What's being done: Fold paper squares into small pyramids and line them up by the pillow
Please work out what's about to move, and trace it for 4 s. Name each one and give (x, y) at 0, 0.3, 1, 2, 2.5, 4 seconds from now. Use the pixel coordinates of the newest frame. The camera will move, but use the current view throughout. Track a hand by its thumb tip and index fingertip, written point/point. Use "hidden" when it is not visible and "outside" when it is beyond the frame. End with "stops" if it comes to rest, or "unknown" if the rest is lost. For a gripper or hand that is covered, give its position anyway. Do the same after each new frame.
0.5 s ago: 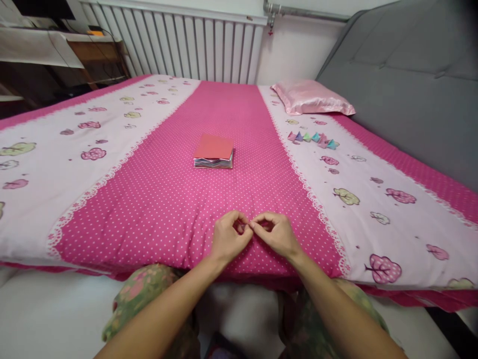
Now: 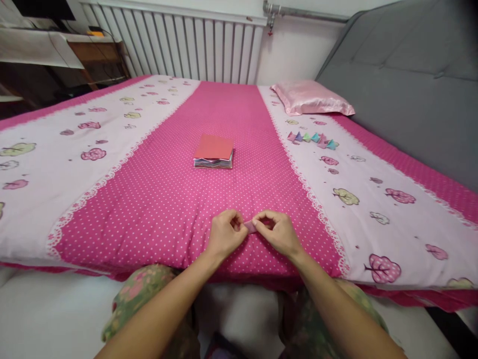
left hand: (240, 226)/(242, 227) (239, 227)/(241, 229) (239, 226)/(239, 229) (240, 222)/(243, 219) (228, 217)/(232, 218) (239, 224)/(240, 225)
right hand: (255, 221)/(252, 224) (256, 219)/(253, 223) (256, 220)/(253, 224) (255, 221)/(251, 224) (259, 222)/(256, 223) (252, 232)/(243, 228)

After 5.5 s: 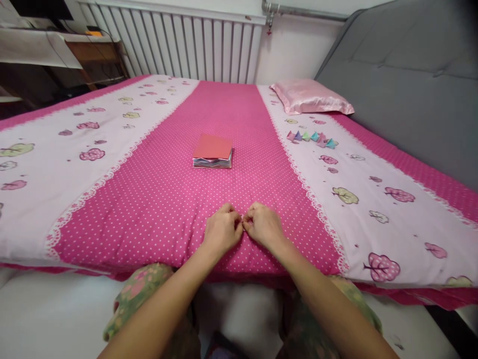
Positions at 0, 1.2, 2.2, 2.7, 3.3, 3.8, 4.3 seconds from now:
left hand: (240, 222)/(239, 224) (242, 220)/(242, 226) (241, 223)/(246, 222) (234, 218)/(237, 208) (235, 221)/(235, 207) (248, 224)/(246, 217) (250, 223)/(246, 224)
right hand: (245, 220)/(246, 223) (256, 220)/(252, 226) (251, 223)/(253, 227) (264, 224)/(252, 210) (247, 230)/(243, 227) (252, 219)/(254, 210) (256, 216)/(254, 210)

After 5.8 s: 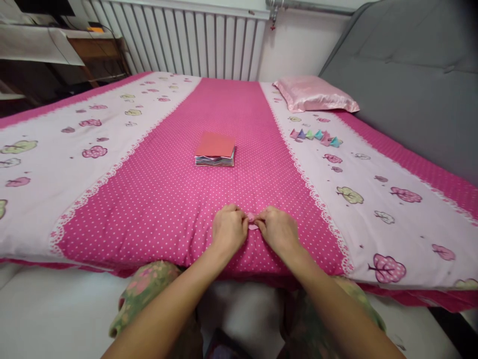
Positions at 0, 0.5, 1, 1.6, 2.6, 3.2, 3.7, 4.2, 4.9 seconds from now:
left hand: (247, 217)/(246, 223) (245, 223)/(250, 224) (249, 219)/(248, 221) (244, 218)/(241, 221) (245, 219)/(244, 224) (235, 214)/(242, 208) (237, 212)/(240, 208) (249, 218)/(250, 208) (249, 215)/(250, 209)
right hand: (256, 219)/(256, 221) (259, 219)/(257, 221) (254, 219)/(251, 219) (252, 218)/(249, 220) (257, 217)/(253, 224) (253, 231)/(251, 207) (262, 223)/(258, 219) stops

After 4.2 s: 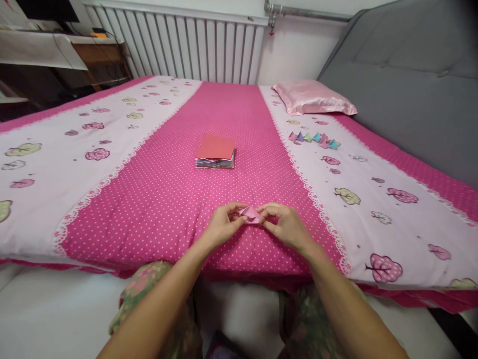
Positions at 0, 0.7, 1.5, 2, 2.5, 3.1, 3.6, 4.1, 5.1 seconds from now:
pink folded paper pyramid: (251, 215) (250, 218) (250, 221) (245, 221) (248, 221) (248, 221) (253, 222) (254, 223) (249, 225)
left hand: (248, 219)/(249, 209) (248, 215)/(249, 210) (249, 218)/(251, 215) (241, 219)/(245, 211) (244, 218)/(246, 218) (244, 219)/(245, 221) (248, 222)/(247, 222) (249, 222)/(250, 223) (244, 223)/(243, 225)
right hand: (261, 221)/(258, 224) (261, 224)/(255, 222) (254, 222)/(254, 219) (248, 220)/(250, 222) (249, 221)/(248, 220) (251, 220)/(251, 224) (258, 233)/(253, 227) (257, 231)/(253, 227) (254, 225)/(255, 224)

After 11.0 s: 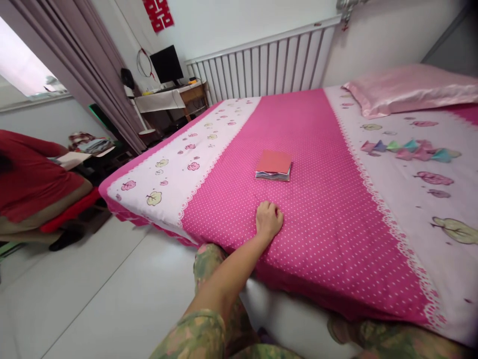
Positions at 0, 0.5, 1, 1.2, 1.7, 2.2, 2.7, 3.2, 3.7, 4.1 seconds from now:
red paper square: (274, 162) (274, 162) (274, 162) (274, 162) (269, 159) (269, 160) (284, 155) (307, 217) (314, 212) (311, 210)
left hand: (277, 210)/(278, 212) (276, 210)/(276, 211) (273, 206)/(275, 208) (274, 206)/(276, 208) (277, 207)/(279, 207) (278, 207)/(281, 207) (276, 203)/(278, 202) (279, 196)/(278, 194) (307, 217)/(311, 201) (305, 218)/(308, 202)

